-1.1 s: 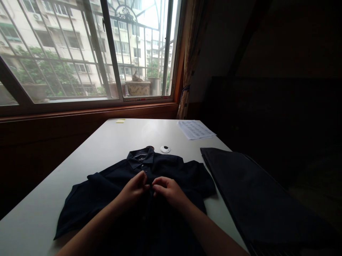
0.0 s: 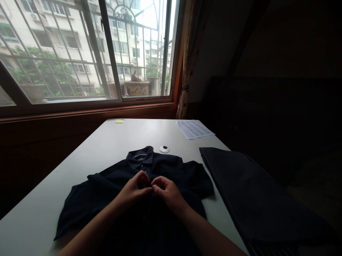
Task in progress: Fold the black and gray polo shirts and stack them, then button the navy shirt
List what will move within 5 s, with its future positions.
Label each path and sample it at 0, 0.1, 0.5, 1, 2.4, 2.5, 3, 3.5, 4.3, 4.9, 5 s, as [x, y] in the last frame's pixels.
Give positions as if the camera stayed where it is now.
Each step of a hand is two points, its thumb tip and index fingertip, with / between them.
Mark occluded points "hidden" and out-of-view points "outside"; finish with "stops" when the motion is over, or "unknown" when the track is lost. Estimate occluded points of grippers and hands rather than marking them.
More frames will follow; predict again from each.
left hand: [153, 188]/[149, 183] [153, 189]/[148, 182] [152, 189]/[147, 182] [150, 186]/[147, 183] [149, 184]/[144, 185] [149, 184]/[144, 185] [146, 187]/[146, 189] [149, 187]/[149, 187] [150, 187]/[149, 193] stops

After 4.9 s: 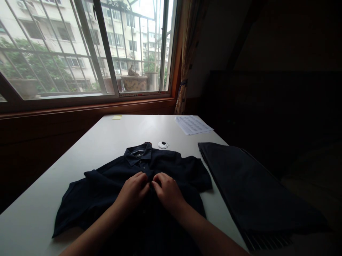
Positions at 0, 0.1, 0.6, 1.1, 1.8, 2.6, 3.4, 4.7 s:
left hand: [147, 183]/[146, 188] [147, 183]/[146, 187] [147, 183]/[148, 187] [151, 180]/[150, 183] [153, 181]/[151, 183] [152, 180]/[149, 183] [152, 180]/[150, 184] [149, 178]/[147, 180]

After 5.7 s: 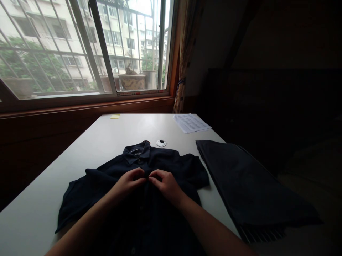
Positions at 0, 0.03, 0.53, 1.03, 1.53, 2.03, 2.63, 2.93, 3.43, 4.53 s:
left hand: [148, 180]/[146, 179] [148, 179]/[146, 179] [147, 177]/[144, 172] [146, 177]/[145, 172] [147, 177]/[145, 172] [143, 171]/[142, 170] [131, 164]/[134, 161] [126, 166]/[126, 159] [124, 165]/[125, 160] [131, 170]/[133, 160]
right hand: [150, 179]/[148, 179] [150, 179]/[148, 179] [148, 184]/[148, 182] [148, 181]/[148, 181] [148, 181]/[149, 182] [147, 186]/[145, 180] [146, 193]/[142, 184] [155, 194]/[151, 176] [165, 176]/[159, 169] [153, 183]/[146, 177]

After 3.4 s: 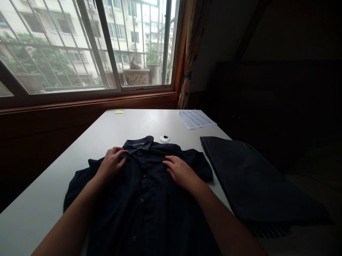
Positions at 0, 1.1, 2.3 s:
left hand: [127, 158]/[129, 154] [134, 163]/[136, 154] [139, 194]/[145, 193]
right hand: [168, 170]/[162, 163] [155, 177]/[150, 170] [157, 193]/[154, 180]

